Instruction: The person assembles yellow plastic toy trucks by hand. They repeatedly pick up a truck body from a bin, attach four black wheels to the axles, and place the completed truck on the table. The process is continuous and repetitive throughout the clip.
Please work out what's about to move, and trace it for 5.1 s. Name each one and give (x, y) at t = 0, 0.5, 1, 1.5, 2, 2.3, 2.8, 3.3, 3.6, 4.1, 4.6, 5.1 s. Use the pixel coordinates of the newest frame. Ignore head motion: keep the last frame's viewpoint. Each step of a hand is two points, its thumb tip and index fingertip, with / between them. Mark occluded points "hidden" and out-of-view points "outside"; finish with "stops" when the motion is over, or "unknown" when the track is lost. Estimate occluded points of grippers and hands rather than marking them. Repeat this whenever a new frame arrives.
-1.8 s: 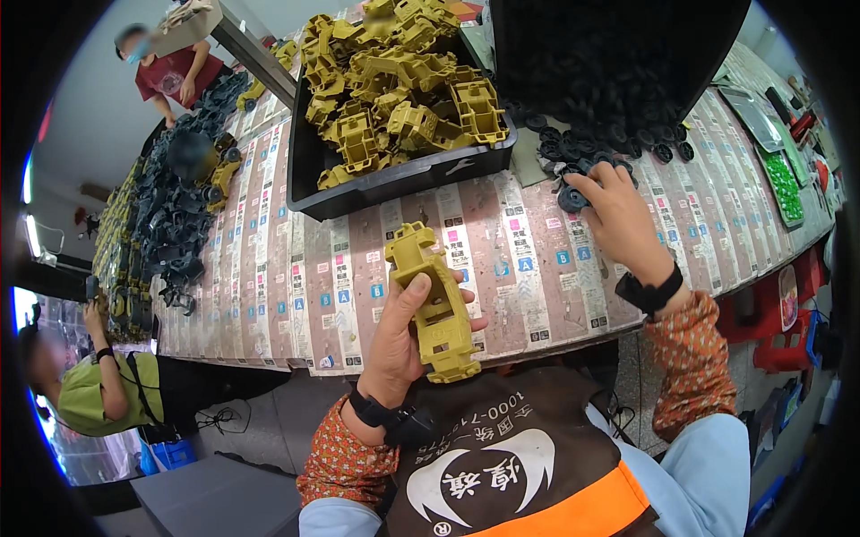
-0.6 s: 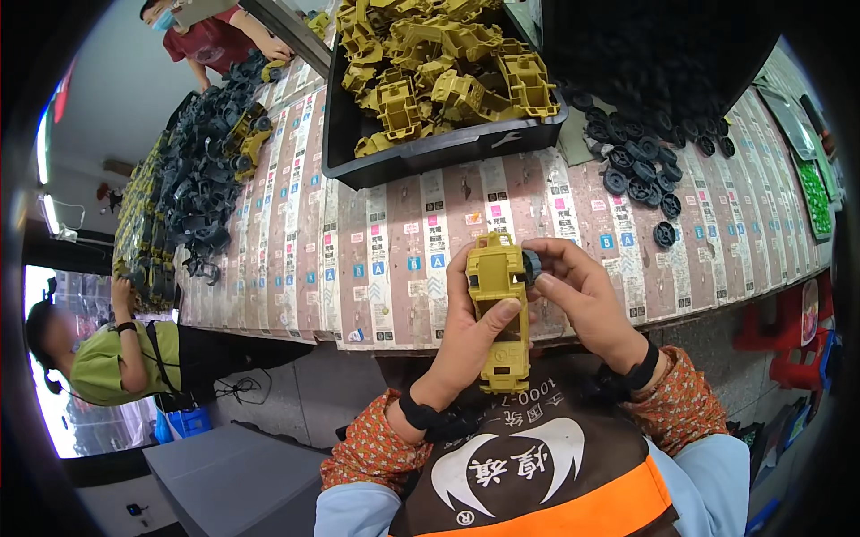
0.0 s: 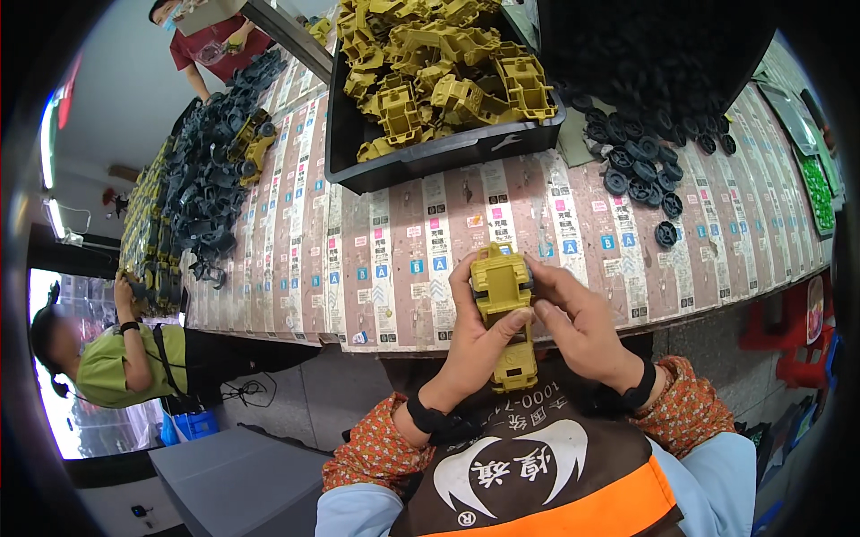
yellow toy truck body: (507, 317) (498, 320) (423, 270) (435, 208) (396, 231) (443, 279) (434, 273) (420, 263) (423, 264) (400, 275) (310, 227) (243, 133)
black toy wheel: (528, 278) (525, 280) (409, 227) (420, 226) (433, 225) (440, 224) (421, 222) (397, 214) (399, 216) (376, 233) hidden hidden
black toy wheel: hidden hidden hidden (478, 89) (450, 188) (466, 236) (484, 262) (479, 297) (479, 298) (449, 304) hidden hidden
left hand: (527, 310)/(480, 253) (517, 305)/(488, 253) (397, 252)/(395, 226) (415, 180)/(400, 158) (340, 211)/(379, 197) (382, 242)/(438, 229) (370, 240)/(430, 239) (363, 240)/(381, 219) (377, 248)/(370, 214) (357, 269)/(344, 232) (280, 209)/(294, 207) (229, 127)/(218, 125)
right hand: (542, 307)/(529, 261) (577, 262)/(554, 249) (623, 201)/(612, 179) (487, 111)/(481, 88) (465, 217)/(445, 178) (477, 260)/(460, 215) (496, 284)/(480, 241) (493, 319)/(472, 276) (496, 322)/(475, 276) (499, 361)/(453, 292) (563, 291)/(545, 280) (621, 311)/(605, 300)

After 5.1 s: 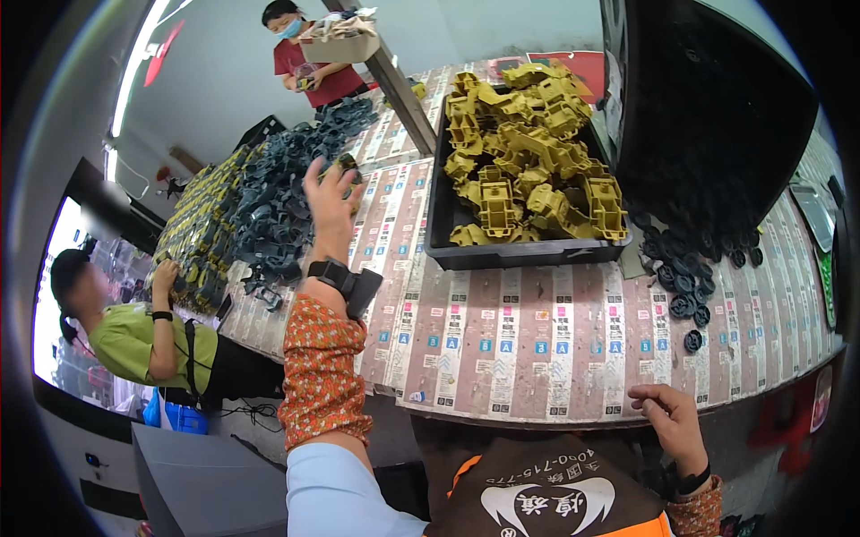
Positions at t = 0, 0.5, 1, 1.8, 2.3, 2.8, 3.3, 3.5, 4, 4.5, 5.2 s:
yellow toy truck body: (344, 177) (350, 216) stops
yellow toy truck body: hidden hidden (497, 210) (575, 333) (540, 367) (568, 395) (572, 398) (575, 400) (560, 384) (534, 374) (540, 368)
black toy wheel: (692, 341) (692, 341) (695, 340) (675, 354) (666, 357) (604, 364) (598, 374) (600, 376) (585, 343) (575, 337) (561, 329)
black toy wheel: hidden hidden hidden hidden hidden hidden hidden hidden (678, 306) (657, 335) (634, 361)
left hand: (337, 168)/(321, 160) (535, 218)/(551, 195) (493, 237)/(475, 213) (573, 362)/(568, 299) (538, 324)/(557, 325) (584, 380)/(561, 347) (588, 403)/(563, 345) (586, 403)/(562, 348) (571, 368)/(570, 351) (528, 351)/(546, 339) (528, 339)/(553, 333)
right hand: (648, 403)/(636, 393) (655, 409)/(648, 396) (694, 356)/(701, 329) (680, 367)/(682, 341) (667, 372)/(665, 342) (609, 378)/(604, 341) (602, 403)/(605, 355) (604, 414)/(605, 356) (689, 325)/(683, 309) (660, 342)/(661, 332) (638, 379)/(633, 345)

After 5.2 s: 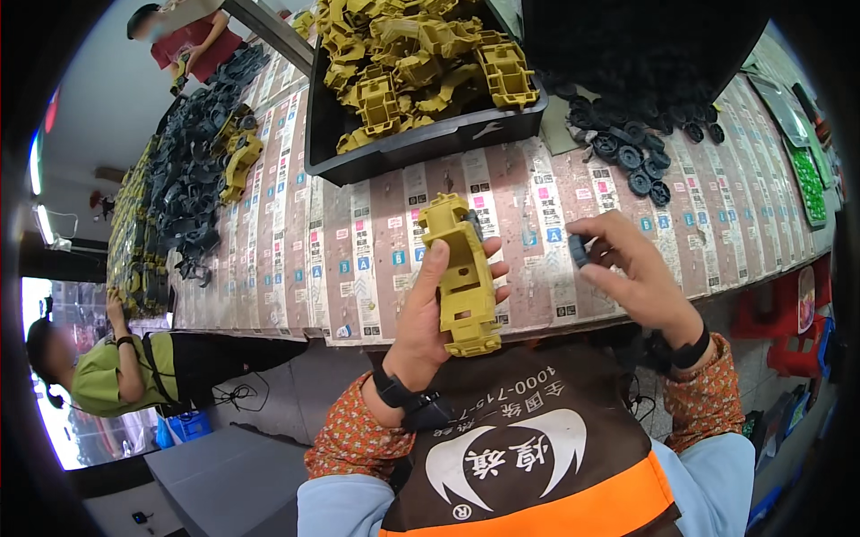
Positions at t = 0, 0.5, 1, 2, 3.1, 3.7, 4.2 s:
yellow toy truck body: (461, 275) (452, 270) (450, 271) (467, 266) (481, 261) (503, 284) (512, 294)
black toy wheel: (474, 224) (456, 219) (451, 218) hidden hidden hidden hidden
black toy wheel: (579, 251) (506, 309) (506, 307) (503, 308) hidden hidden hidden
black toy wheel: (660, 195) (660, 195) (660, 195) (660, 195) (663, 194) (559, 216) (550, 239)
left hand: (434, 244)/(471, 231) (416, 240)/(458, 226) (414, 245)/(453, 230) (464, 244)/(466, 219) (470, 236)/(489, 226) (514, 271)/(496, 233) (531, 287)/(483, 225)
right hand: (589, 273)/(574, 232) (522, 332)/(499, 287) (518, 328)/(499, 283) (556, 309)/(520, 268) (671, 193)/(681, 184) (558, 230)/(557, 211) (549, 255)/(546, 232)

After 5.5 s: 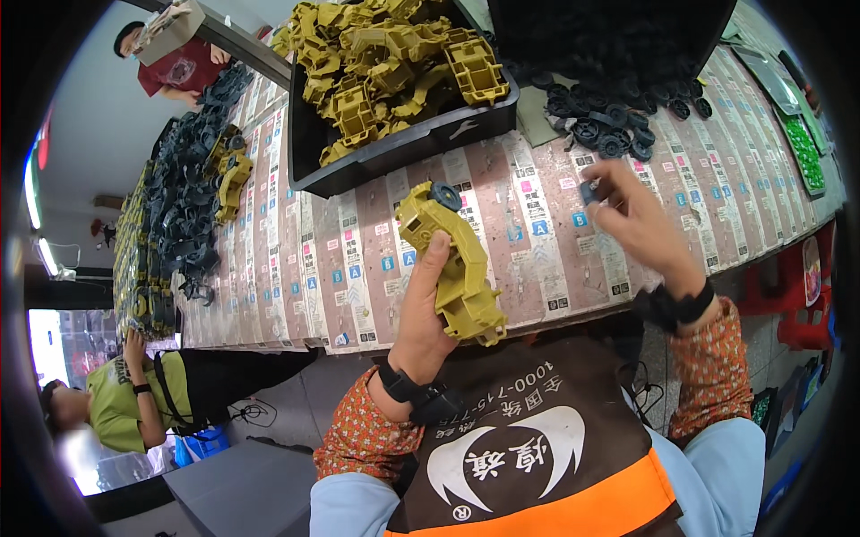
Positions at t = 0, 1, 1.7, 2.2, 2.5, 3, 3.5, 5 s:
yellow toy truck body: (453, 264) (448, 259) (410, 287) (247, 200) (243, 180) stops
yellow toy truck body: hidden hidden hidden hidden hidden (280, 112) (425, 249) (502, 301)
black toy wheel: (591, 192) (504, 283) (446, 319) hidden hidden hidden hidden hidden
black toy wheel: hidden hidden hidden hidden hidden hidden (611, 155) (528, 252)
left hand: (433, 236)/(463, 229) (449, 241)/(443, 223) (399, 263)/(396, 252) (228, 180)/(208, 187) (366, 90)/(332, 77) (261, 120)/(282, 92) (370, 218)/(437, 193) (499, 275)/(493, 240)
right hand: (592, 209)/(584, 181) (517, 296)/(501, 258) (496, 329)/(459, 309) (578, 287)/(555, 280) (602, 280)/(582, 270) (657, 180)/(653, 164) (613, 166)/(608, 137) (555, 292)/(523, 224)

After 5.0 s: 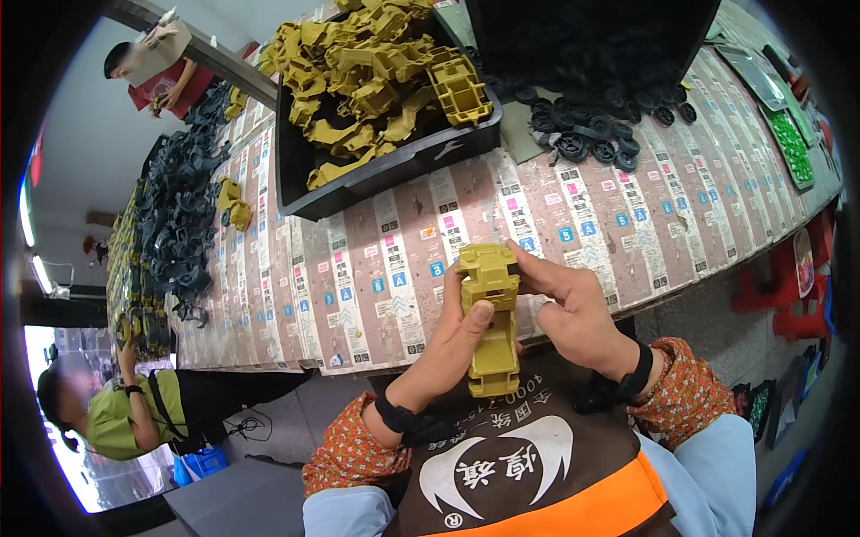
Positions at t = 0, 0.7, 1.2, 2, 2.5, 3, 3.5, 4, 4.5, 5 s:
yellow toy truck body: (490, 320) (432, 288) (425, 290) (421, 291) (440, 279) (442, 287) (447, 280) (430, 321) (463, 325) (477, 324)
black toy wheel: (515, 271) (439, 224) (427, 226) (417, 224) hidden hidden hidden hidden hidden hidden
black toy wheel: hidden (570, 149) (575, 223) (484, 306) (490, 300) hidden hidden hidden hidden hidden
black toy wheel: hidden hidden hidden hidden hidden (576, 155) (514, 232) (489, 252) (492, 271) (499, 287)
left hand: (486, 296)/(480, 259) (425, 269)/(441, 252) (415, 269)/(431, 248) (427, 272)/(421, 246) (447, 269)/(432, 237) (428, 281)/(440, 241) (342, 275)/(417, 235) (394, 270)/(433, 257) (461, 281)/(447, 255) (485, 296)/(460, 260)
right hand: (543, 309)/(509, 243) (580, 156)/(575, 138) (580, 238)/(573, 207) (502, 329)/(481, 288) (512, 324)/(481, 291) (580, 163)/(578, 140) (509, 250)/(515, 218) (498, 275)/(484, 232) (495, 296)/(479, 251) (509, 336)/(495, 251)

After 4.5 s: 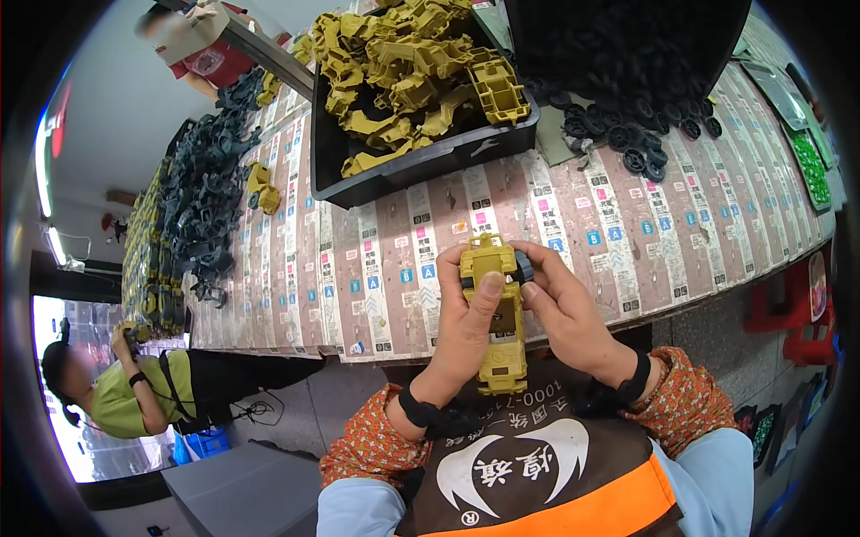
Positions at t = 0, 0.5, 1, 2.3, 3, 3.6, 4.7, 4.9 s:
yellow toy truck body: (496, 314) (507, 315) (480, 301) (435, 279) (324, 284) (283, 211) stops
yellow toy truck body: hidden hidden hidden hidden hidden hidden (443, 265) (473, 272)
black toy wheel: (521, 267) (528, 284) (496, 250) (429, 229) hidden hidden hidden hidden
black toy wheel: hidden hidden (584, 119) (502, 304) hidden hidden hidden hidden
left hand: (493, 273)/(479, 248) (514, 291)/(491, 255) (478, 266)/(475, 240) (442, 251)/(389, 224) (327, 254)/(322, 242) (417, 101)/(395, 79) (413, 310)/(403, 298) (450, 321)/(436, 309)
right hand: (523, 293)/(510, 247) (534, 333)/(525, 248) (609, 129)/(584, 105) (523, 334)/(515, 306) (555, 296)/(536, 285) (595, 303)/(577, 292) (660, 190)/(657, 181) (645, 168)/(650, 155)

